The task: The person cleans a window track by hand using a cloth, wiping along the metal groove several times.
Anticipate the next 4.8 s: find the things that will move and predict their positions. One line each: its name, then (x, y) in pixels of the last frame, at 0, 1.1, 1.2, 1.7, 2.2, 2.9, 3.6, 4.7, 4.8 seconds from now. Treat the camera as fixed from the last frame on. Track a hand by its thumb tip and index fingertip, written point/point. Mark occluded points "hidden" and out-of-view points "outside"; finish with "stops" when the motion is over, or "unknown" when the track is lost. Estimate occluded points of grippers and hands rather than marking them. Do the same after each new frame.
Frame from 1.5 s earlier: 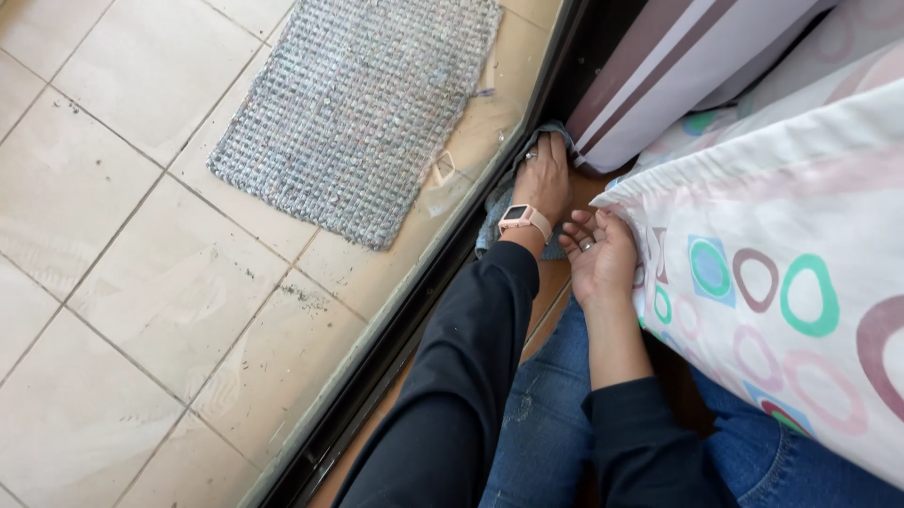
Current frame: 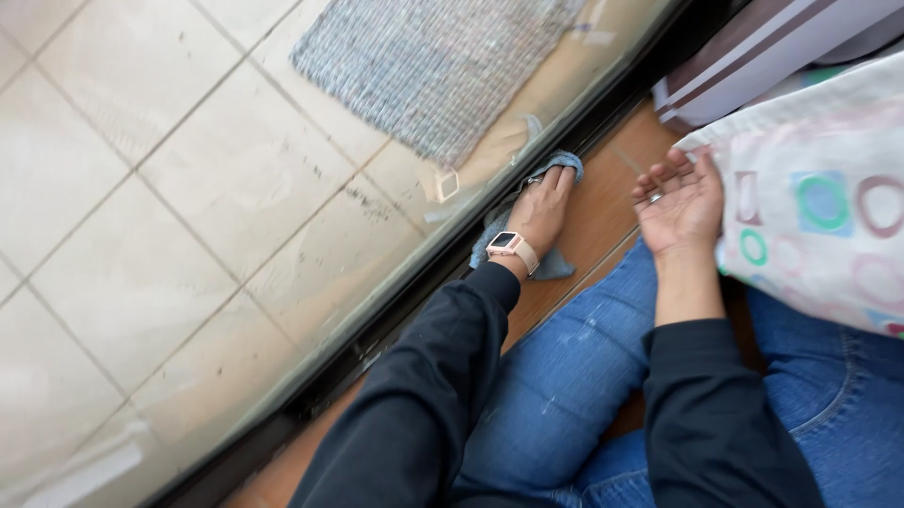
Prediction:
blue cleaning cloth: (525, 219) (312, 440) (329, 416) (401, 359) (425, 327) (601, 150) (575, 199) (576, 205) (559, 217)
left hand: (556, 191)/(569, 176) (345, 401)/(350, 400) (375, 375)/(376, 367) (404, 353)/(414, 339) (445, 310)/(460, 286) (646, 134)/(639, 102) (575, 164)/(586, 151) (576, 170)/(587, 151) (559, 189)/(570, 168)
right hand: (707, 153)/(674, 153) (641, 167)/(630, 163) (637, 169)/(628, 165) (631, 181)/(627, 172) (642, 175)/(647, 161) (759, 150)/(731, 142) (742, 160)/(711, 149) (723, 166)/(702, 152) (723, 167)/(702, 153)

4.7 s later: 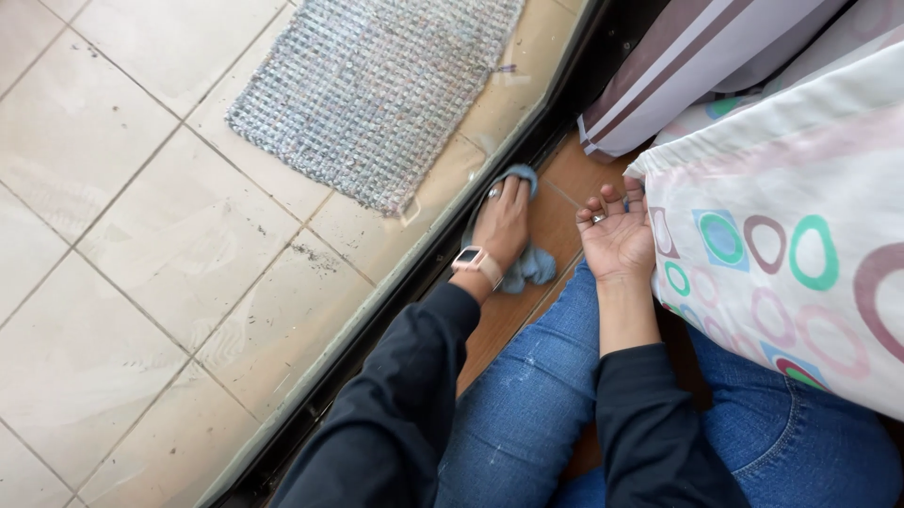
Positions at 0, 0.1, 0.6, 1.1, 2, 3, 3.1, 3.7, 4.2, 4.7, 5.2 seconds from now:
blue cleaning cloth: (523, 240) (507, 254) (535, 210) (548, 198) (433, 324) (461, 314) (442, 334) (373, 403) (339, 453) (329, 465) (368, 374)
left hand: (518, 207)/(527, 188) (503, 227)/(512, 206) (550, 174)/(557, 155) (552, 160)/(561, 140) (441, 317)/(452, 303) (456, 295)/(458, 275) (433, 324)/(434, 301) (347, 411)/(342, 394) (294, 457)/(292, 455) (284, 474)/(293, 474) (398, 345)/(404, 343)
right hand: (652, 192)/(631, 180) (652, 194)/(632, 181) (653, 189)/(629, 181) (654, 190)/(631, 180) (639, 206)/(632, 224) (654, 205)/(639, 223) (654, 206)/(639, 224) (643, 196)/(628, 225) (629, 198)/(630, 214) (634, 197)/(637, 209) (634, 192)/(617, 216)

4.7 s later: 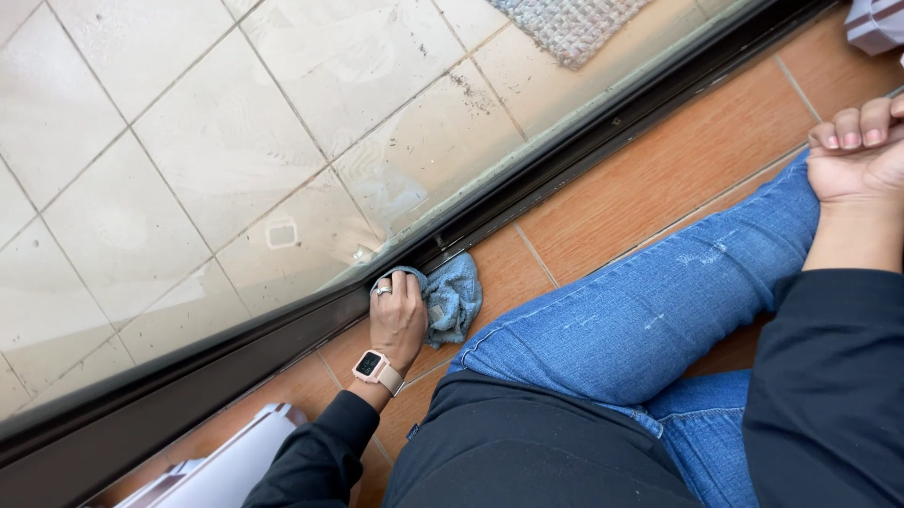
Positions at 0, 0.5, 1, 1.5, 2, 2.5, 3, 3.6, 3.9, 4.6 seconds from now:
blue cleaning cloth: (445, 296) (507, 222) (642, 132) (768, 43) (738, 75) (701, 137) (739, 105) (663, 164) (590, 225) (666, 169)
left hand: (405, 291)/(411, 294) (546, 203)/(551, 203) (711, 97)/(708, 97) (837, 22)/(848, 2) (804, 38)/(808, 24) (727, 96)/(734, 78) (796, 49)/outside (681, 136)/(689, 101) (582, 203)/(578, 175) (745, 115)/(739, 77)
right hand: (902, 100)/(895, 117) outside/(893, 106) outside/(878, 101) (893, 81)/(854, 96) (875, 97)/(845, 101) (880, 88)/(851, 98) (874, 88)/(843, 98) (896, 91)/(862, 99) outside/(876, 97) (883, 82)/(853, 93)

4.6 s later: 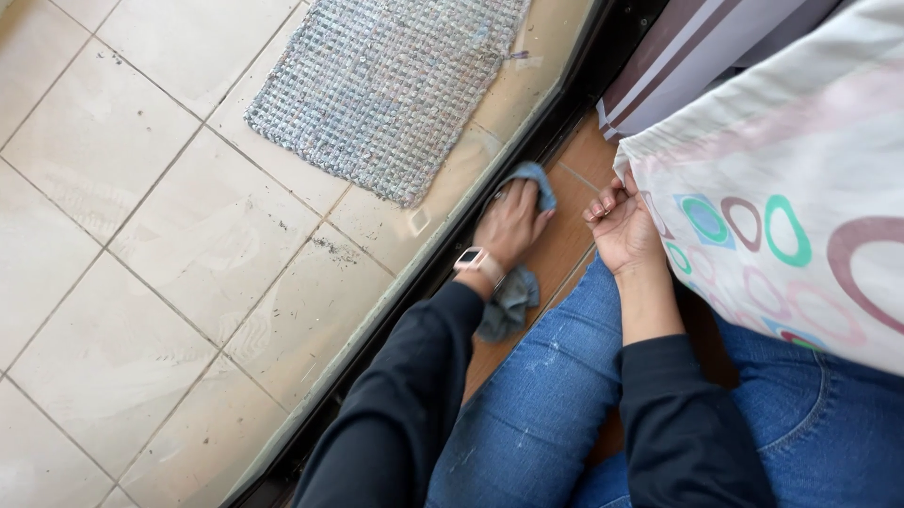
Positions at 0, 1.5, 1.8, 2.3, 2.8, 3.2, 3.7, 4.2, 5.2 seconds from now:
blue cleaning cloth: (513, 268) (407, 397) (476, 314) (561, 205) (559, 222) (561, 222) (548, 236) (543, 241) (525, 258)
left hand: (553, 212)/(536, 184) (385, 406)/(388, 375) (486, 286)/(479, 264) (593, 153)/(582, 119) (577, 173)/(572, 136) (580, 174)/(571, 134) (556, 201)/(544, 170) (548, 197)/(555, 174) (514, 234)/(516, 228)

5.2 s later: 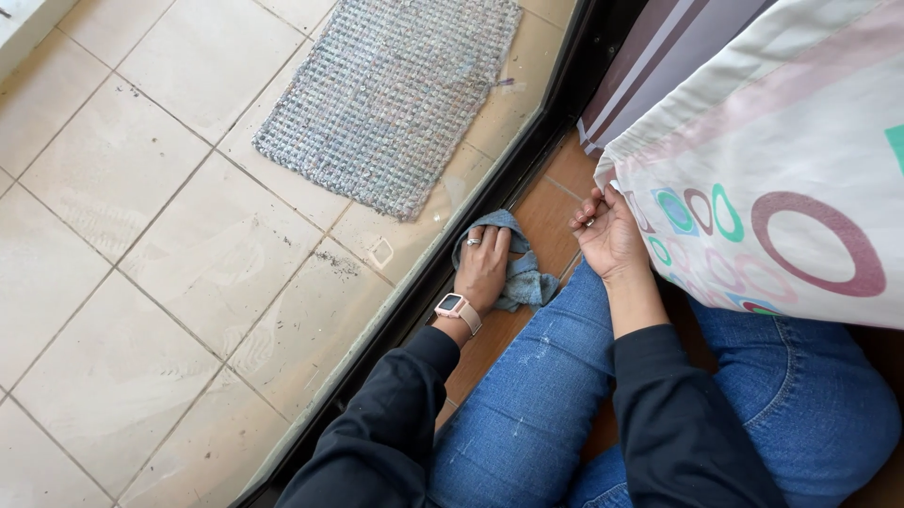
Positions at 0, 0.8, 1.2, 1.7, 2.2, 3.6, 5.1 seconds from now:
blue cleaning cloth: (514, 265) (516, 264) (545, 216) (518, 269) (483, 307) (482, 281) (545, 197)
left hand: (502, 244)/(504, 238) (527, 244)/(523, 195) (573, 183)/(568, 131) (523, 247)/(515, 204) (487, 327)/(453, 272) (460, 300)/(461, 265) (530, 210)/(538, 172)

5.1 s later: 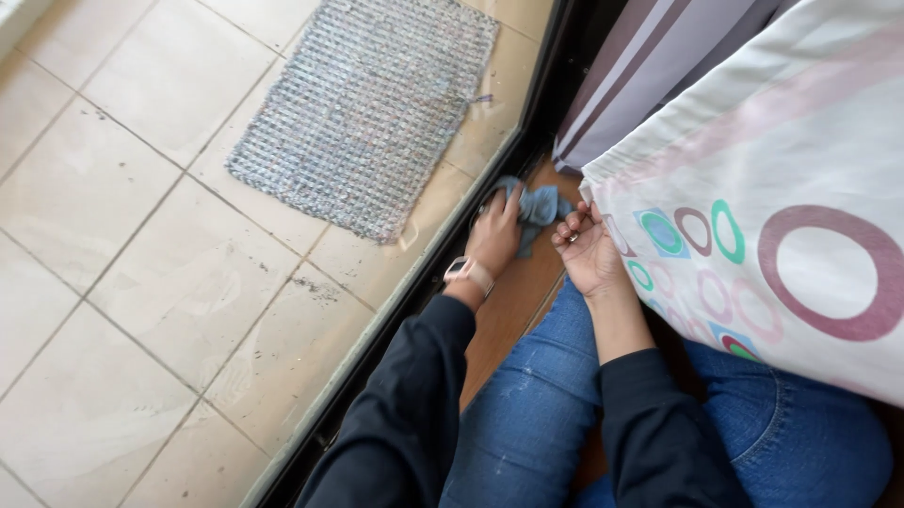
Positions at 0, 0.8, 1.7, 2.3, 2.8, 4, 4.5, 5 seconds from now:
blue cleaning cloth: (528, 209) (478, 288) (512, 233) (455, 323) (503, 247) (511, 244) (537, 185) (480, 292)
left hand: (514, 222)/(520, 184) (461, 300)/(471, 259) (492, 246)/(504, 212) (432, 341)/(441, 300) (489, 255)/(499, 215) (502, 251)/(514, 206) (532, 180)/(540, 148) (461, 296)/(475, 266)

